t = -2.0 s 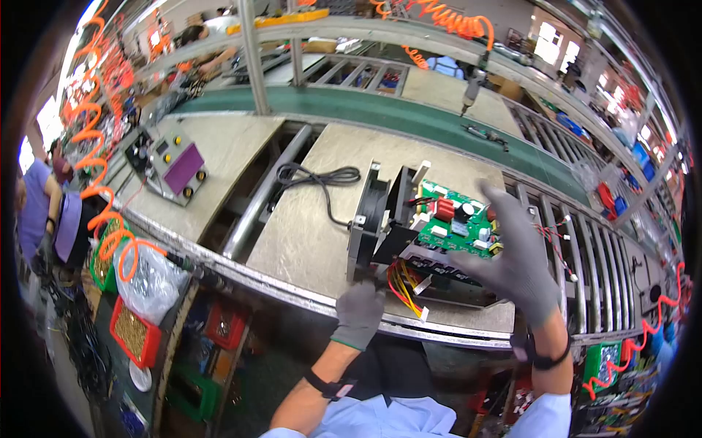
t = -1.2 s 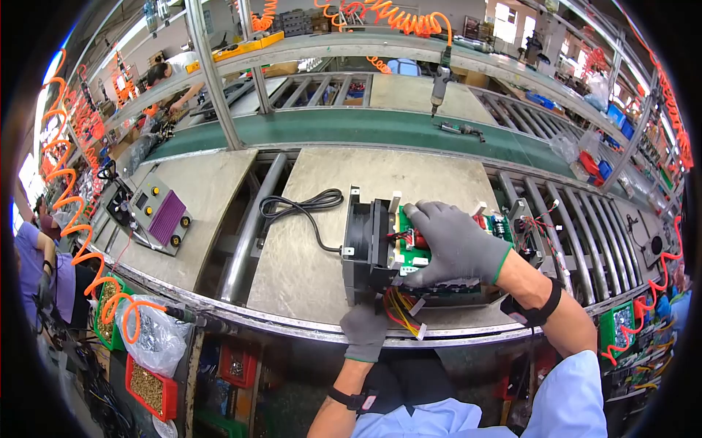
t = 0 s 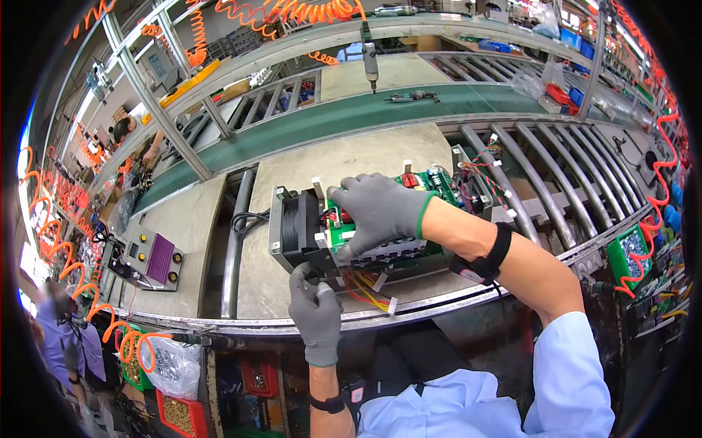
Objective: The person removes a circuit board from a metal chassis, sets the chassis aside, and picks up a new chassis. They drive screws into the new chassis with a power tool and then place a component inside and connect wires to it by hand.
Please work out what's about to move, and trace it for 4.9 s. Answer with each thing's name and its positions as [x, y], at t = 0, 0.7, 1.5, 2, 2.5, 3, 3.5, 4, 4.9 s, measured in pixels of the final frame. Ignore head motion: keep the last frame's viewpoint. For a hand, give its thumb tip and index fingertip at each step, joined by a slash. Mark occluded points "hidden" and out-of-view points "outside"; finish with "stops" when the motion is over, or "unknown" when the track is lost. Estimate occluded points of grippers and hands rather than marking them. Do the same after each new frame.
left hand: [325, 286]/[315, 270] [317, 271]/[314, 255] [336, 315]/[333, 310] [389, 299]/[383, 281] [381, 308]/[376, 299] [408, 275]/[403, 274] [393, 267]/[386, 269] [388, 264]/[383, 268] [317, 348]/[312, 341]
right hand: [346, 254]/[342, 196] [345, 254]/[347, 201] [347, 253]/[336, 187] [472, 350]/[474, 327] [566, 318]/[570, 316] [630, 289]/[636, 282] [632, 274]/[638, 265] [629, 261]/[629, 256] [634, 257]/[632, 251]

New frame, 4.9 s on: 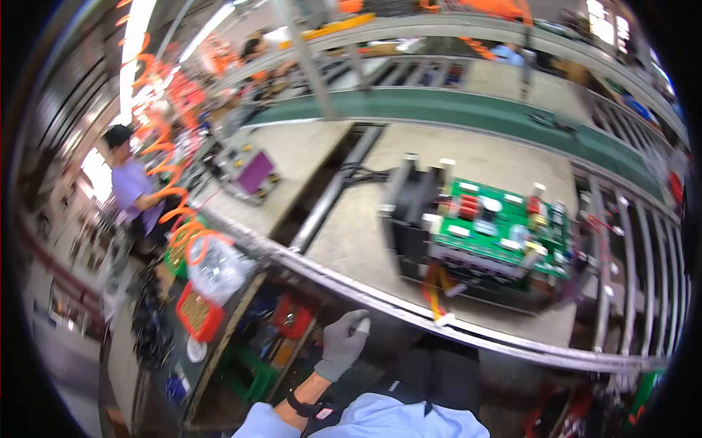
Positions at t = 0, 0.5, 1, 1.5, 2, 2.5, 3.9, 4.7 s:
pneumatic angle wrench with orange hose: hidden hidden hidden [263, 285] [339, 358] [440, 349] [455, 358] [446, 354]

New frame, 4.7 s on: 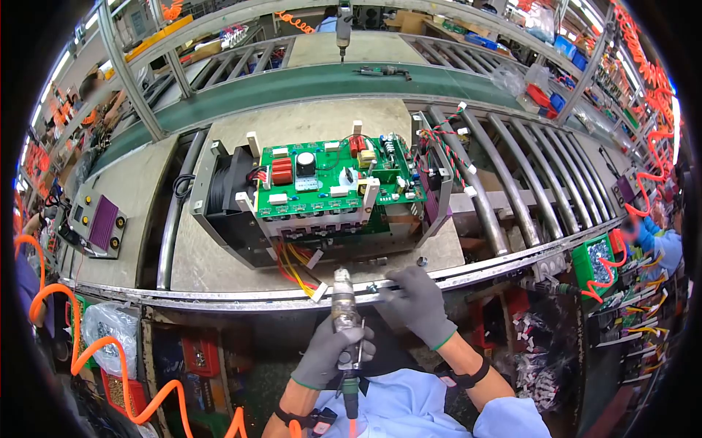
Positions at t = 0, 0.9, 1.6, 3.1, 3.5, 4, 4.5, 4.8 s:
pneumatic angle wrench with orange hose: [346, 323] [351, 323] [356, 316] [377, 279] [376, 279] [381, 281] stops
small silver bolt: hidden [405, 271] [405, 257] hidden hidden hidden hidden hidden
left hand: [360, 332]/[360, 321] [365, 344]/[363, 330] [371, 334]/[372, 322] [394, 289]/[387, 281] [397, 290]/[388, 283] [400, 289]/[390, 284] [402, 287]/[393, 283] [400, 289]/[398, 287]
right hand: [387, 290]/[391, 275] [411, 267]/[404, 268] [422, 249]/[442, 233] [415, 212]/[438, 206] [416, 217]/[440, 203] [415, 217]/[439, 205] [415, 218]/[437, 205] [421, 237]/[438, 216]

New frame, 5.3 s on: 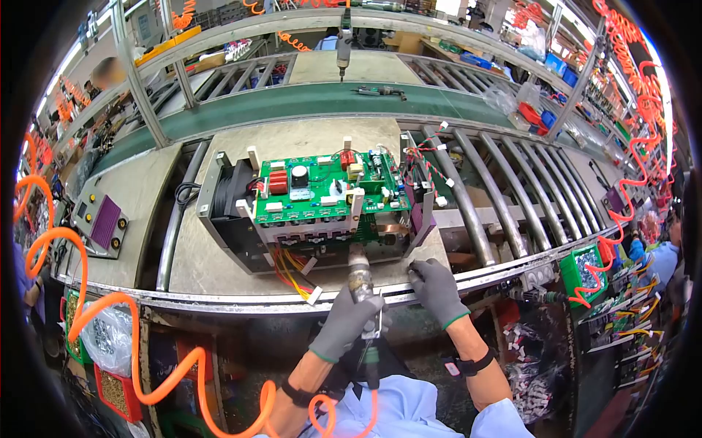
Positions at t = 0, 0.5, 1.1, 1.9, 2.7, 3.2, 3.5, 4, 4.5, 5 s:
pneumatic angle wrench with orange hose: [363, 298] [342, 314] [349, 315] [354, 313] [353, 300] [350, 302] [352, 302] [381, 281] [382, 276] [375, 278]
left hand: [379, 300]/[376, 297] [357, 323]/[357, 318] [364, 328]/[363, 321] [367, 322]/[367, 317] [365, 315]/[364, 310] [361, 318]/[362, 311] [365, 317]/[364, 311] [388, 269]/[387, 269] [383, 255]/[392, 262] [380, 256]/[386, 266]
right hand: [412, 273]/[415, 268] [399, 268]/[406, 266] [400, 265]/[399, 267] [407, 258]/[404, 260] [412, 256]/[409, 260] [411, 260]/[407, 257] [410, 256]/[406, 256] [414, 256]/[426, 229] [397, 256]/[409, 249] [399, 252]/[405, 238]

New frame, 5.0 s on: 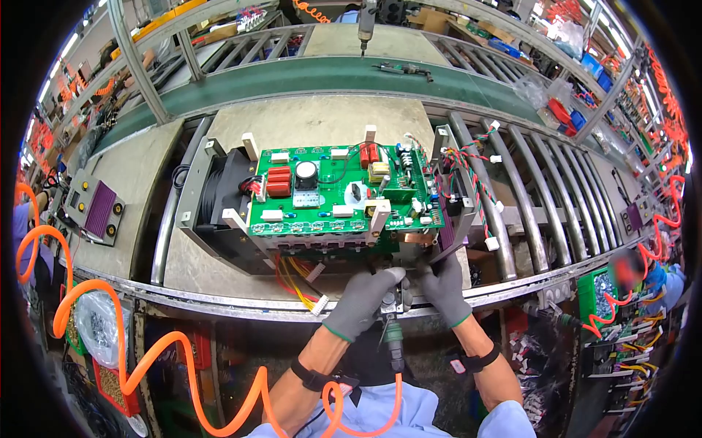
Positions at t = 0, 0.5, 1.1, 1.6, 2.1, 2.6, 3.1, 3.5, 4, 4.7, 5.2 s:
welder chassis with green circuit board: [327, 203] [328, 207] [335, 214] [322, 228] [322, 228] [357, 223] [376, 203] [406, 202] [411, 192] [511, 203] [596, 213]
pneumatic angle wrench with orange hose: [391, 296] [393, 297] [400, 296] [370, 328] [201, 399] [143, 319] [135, 303] hidden hidden hidden hidden
beige pallet board: [318, 192] [318, 192] [318, 192] [318, 192] [318, 192] [328, 180] [336, 181] [353, 183] [356, 176] [421, 179] [538, 184]
black power cord: [171, 189] [171, 189] [171, 189] [171, 189] [171, 189] [171, 189] [171, 189] [241, 161] [318, 102] [591, 189] [591, 189]
left hand: [399, 272]/[404, 283] [401, 270]/[404, 282] [405, 267]/[408, 278] [385, 313]/[387, 310] [197, 389]/[211, 389] [136, 308]/[143, 309] [133, 299]/[152, 288] [236, 167]/[237, 182] [285, 152]/[273, 126] [140, 245]/[130, 246] [148, 236]/[128, 239]
right hand: [419, 262]/[426, 246] [421, 261]/[428, 241] [422, 260]/[430, 239] [424, 259]/[435, 233] [437, 296]/[450, 278] [200, 320]/[189, 288] [203, 314]/[194, 283] [203, 319]/[197, 290] [203, 317]/[198, 281] [298, 325]/[299, 295] [496, 283]/[499, 271]

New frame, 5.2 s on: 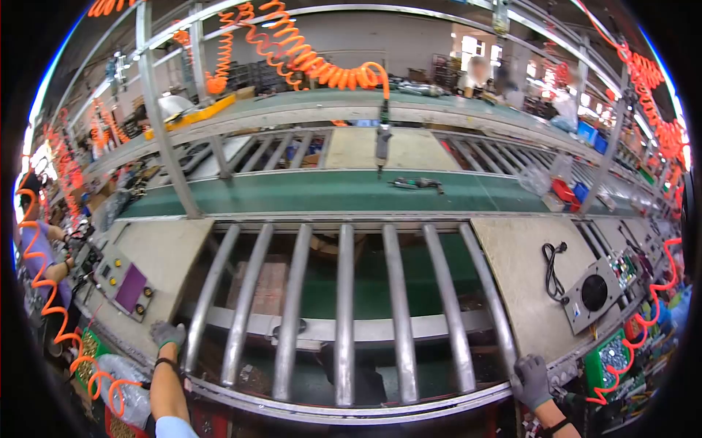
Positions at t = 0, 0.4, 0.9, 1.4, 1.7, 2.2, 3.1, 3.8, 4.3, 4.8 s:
welder chassis with green circuit board: [603, 290] [635, 280] stops
beige pallet board: [548, 285] [602, 278] stops
empty chassis with fan and purple panel: [118, 283] [121, 281] [134, 294] [160, 323] [186, 337] [271, 347] [350, 341] [346, 344] [344, 367] [347, 379]
beige pallet board: [148, 279] [154, 280] [166, 290] [183, 324] [203, 338] [258, 331] [321, 328] stops
left hand: [181, 327]/[159, 323] [191, 325]/[170, 331] [231, 343]/[209, 347] [304, 367]/[268, 361] [360, 384]/[328, 373] [326, 409]/[315, 392] [300, 356]/[298, 360] [277, 359]/[264, 351] [265, 365]/[253, 364] [261, 369]/[261, 373]
right hand: [512, 379]/[514, 369] [519, 373]/[523, 361] [528, 372]/[530, 359] [508, 369]/[512, 351] [354, 378]/[352, 359] [379, 382]/[380, 355] [415, 364]/[433, 347] [422, 358]/[433, 342] [445, 344]/[454, 326] [449, 339]/[464, 318]

